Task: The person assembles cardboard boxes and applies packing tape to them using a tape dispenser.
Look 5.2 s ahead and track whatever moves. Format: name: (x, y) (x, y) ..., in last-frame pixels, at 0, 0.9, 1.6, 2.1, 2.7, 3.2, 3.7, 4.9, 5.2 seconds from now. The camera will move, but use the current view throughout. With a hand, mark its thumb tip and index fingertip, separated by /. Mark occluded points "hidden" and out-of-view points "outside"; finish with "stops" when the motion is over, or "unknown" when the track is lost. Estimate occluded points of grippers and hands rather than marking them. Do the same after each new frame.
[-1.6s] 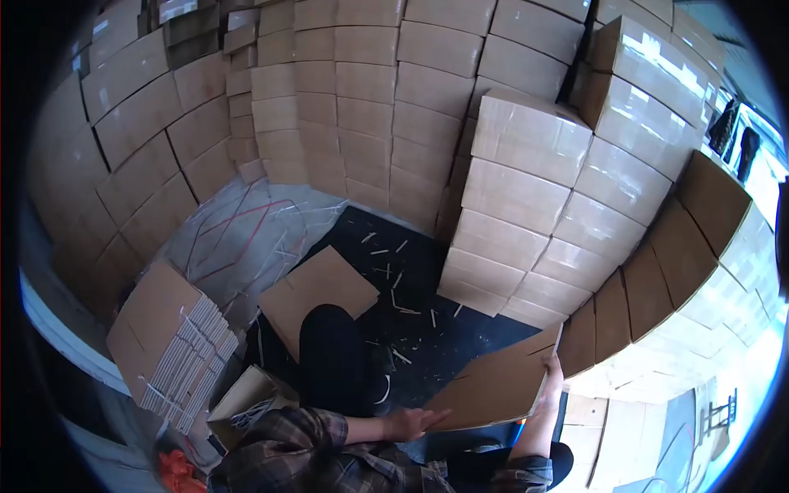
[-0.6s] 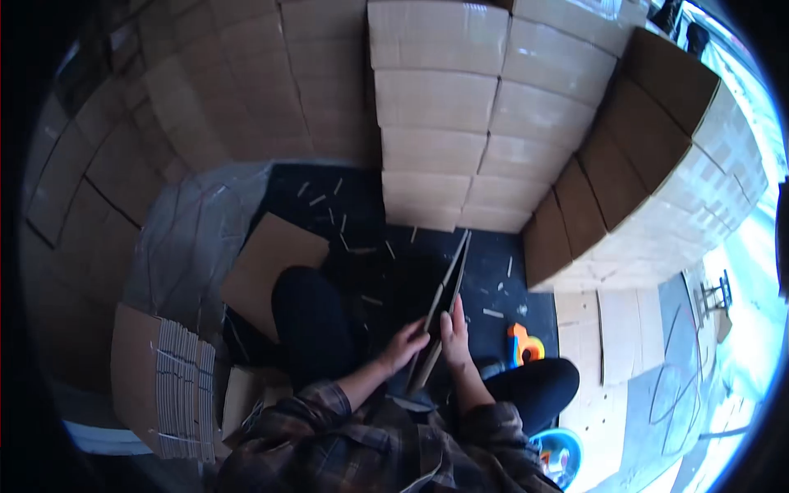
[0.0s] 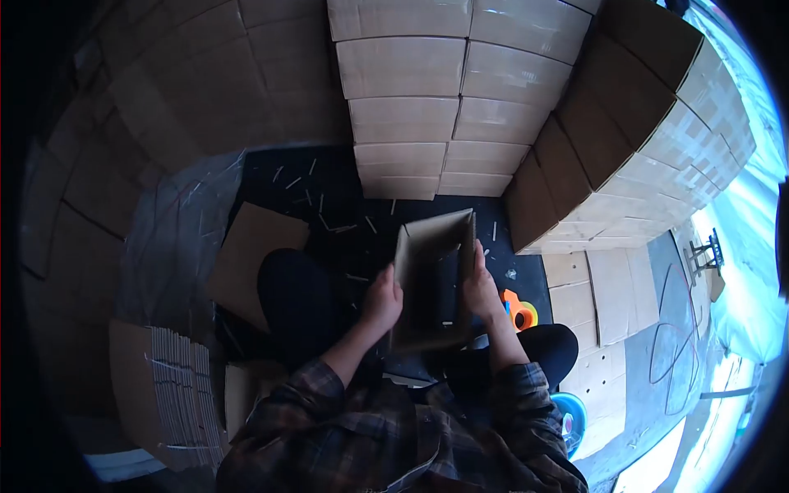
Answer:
left hand: (395, 281)/(393, 262) (427, 343)/(409, 339) (438, 319)/(421, 314) (424, 292)/(438, 263) (426, 287)/(431, 263) (411, 280)/(399, 257) (438, 302)/(425, 267) (442, 260)/(439, 231) (442, 266)/(441, 236)
right hand: (467, 279)/(483, 239) (458, 282)/(475, 253) (441, 257)/(438, 230) (447, 264)/(441, 246) (426, 264)/(436, 239) (436, 243)/(457, 222) (444, 251)/(459, 236) stops

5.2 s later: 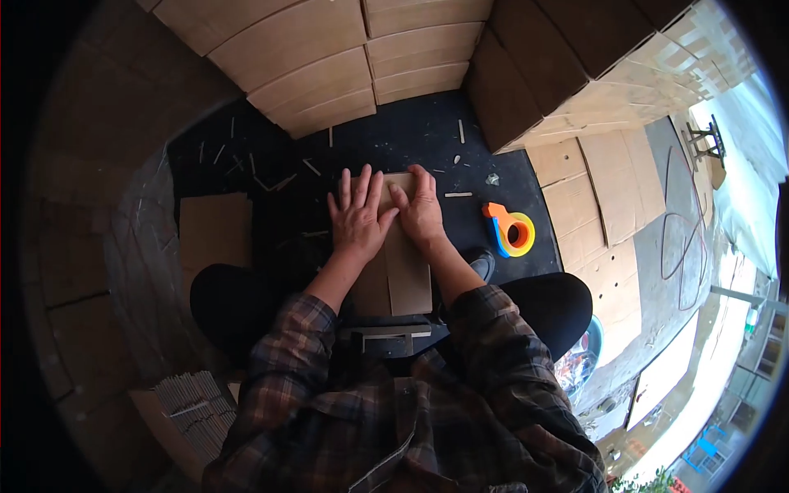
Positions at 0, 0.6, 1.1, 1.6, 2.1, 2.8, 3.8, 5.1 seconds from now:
blue and orange tape dispenser: (508, 230) (509, 225) (475, 170) (342, 221) (337, 220) (338, 216) (359, 212) (401, 206)
left hand: (395, 213)/(382, 175) (401, 254)/(390, 214) (403, 255)/(393, 227) (395, 263)/(390, 243) (304, 220)/(331, 220) (320, 199)/(326, 204) (343, 211)/(339, 206) (419, 281)/(432, 264)
right hand: (394, 188)/(411, 166) (499, 234)/(512, 232) (481, 168)/(493, 171) (352, 202)/(376, 198) (346, 196)/(374, 195) (344, 205)/(375, 201) (357, 203)/(393, 196) (386, 213)/(415, 202)

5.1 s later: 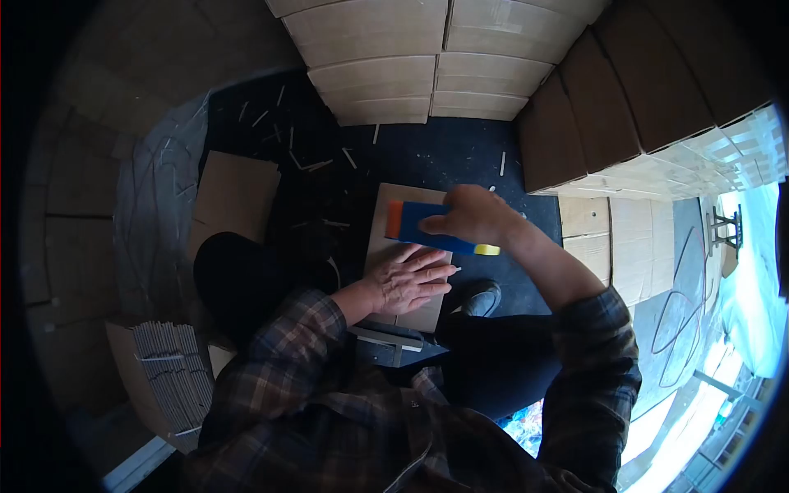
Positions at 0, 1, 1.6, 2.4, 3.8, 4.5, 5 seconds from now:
brown cardboard box: (408, 258) (413, 255) (407, 260) (407, 260) (428, 249) (414, 256) (414, 258)
blue and orange tape dispenser: (440, 228) (497, 236) (509, 250) (433, 311) (426, 300) (429, 300) (509, 318)
left hand: (431, 301)/(447, 287) (433, 300)/(449, 286) (432, 299)/(452, 275) (381, 269)/(390, 269) (367, 266)/(380, 266) (405, 314)/(396, 254) (405, 313)/(396, 254)
right hand: (423, 229)/(451, 225) (489, 235)/(506, 227) (513, 252)/(527, 247) (433, 318)/(453, 300) (417, 295)/(450, 296) (421, 293)/(454, 293) (513, 319)/(526, 306)

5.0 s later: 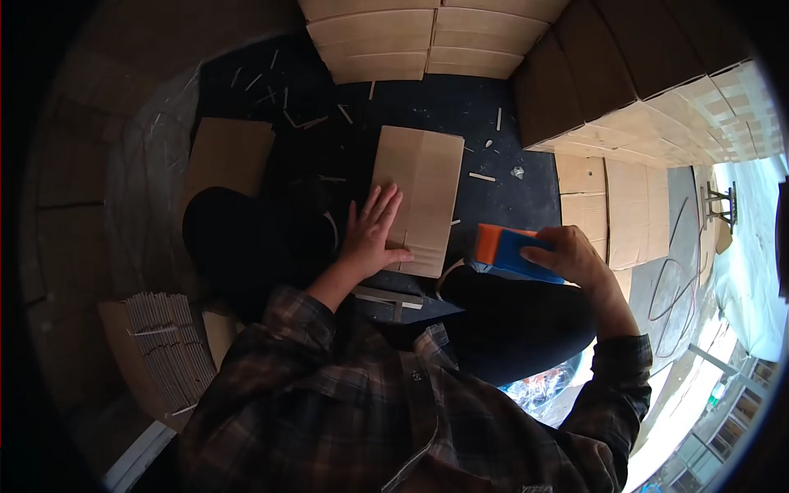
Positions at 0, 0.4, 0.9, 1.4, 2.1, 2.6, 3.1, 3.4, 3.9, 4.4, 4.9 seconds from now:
brown cardboard box: (415, 201) (413, 202) (413, 201) (414, 202) (413, 202) (407, 192) (421, 184) stops
blue and orange tape dispenser: (518, 254) (501, 246) (478, 241) (483, 239) (492, 152) (501, 147) (523, 203) (535, 169) (454, 201) (424, 189) (415, 178)
left hand: (409, 257)/(399, 193) (409, 258)/(400, 193) (410, 255)/(395, 189) (377, 203)/(386, 199) (352, 191)/(351, 194) (349, 209)/(352, 206) (364, 157)/(355, 147) (362, 148)/(344, 126) (396, 168)/(418, 178) (322, 152)/(327, 155) (314, 153)/(319, 155)
right hand: (523, 253)/(534, 243) (501, 242)/(516, 241) (451, 223)/(466, 225) (452, 218)/(459, 222) (475, 143)/(494, 152) (475, 155)/(490, 147) (490, 195)/(510, 199) (543, 166)/(556, 171) (474, 194)/(478, 190) (420, 181)/(444, 177) (400, 167)/(434, 171)

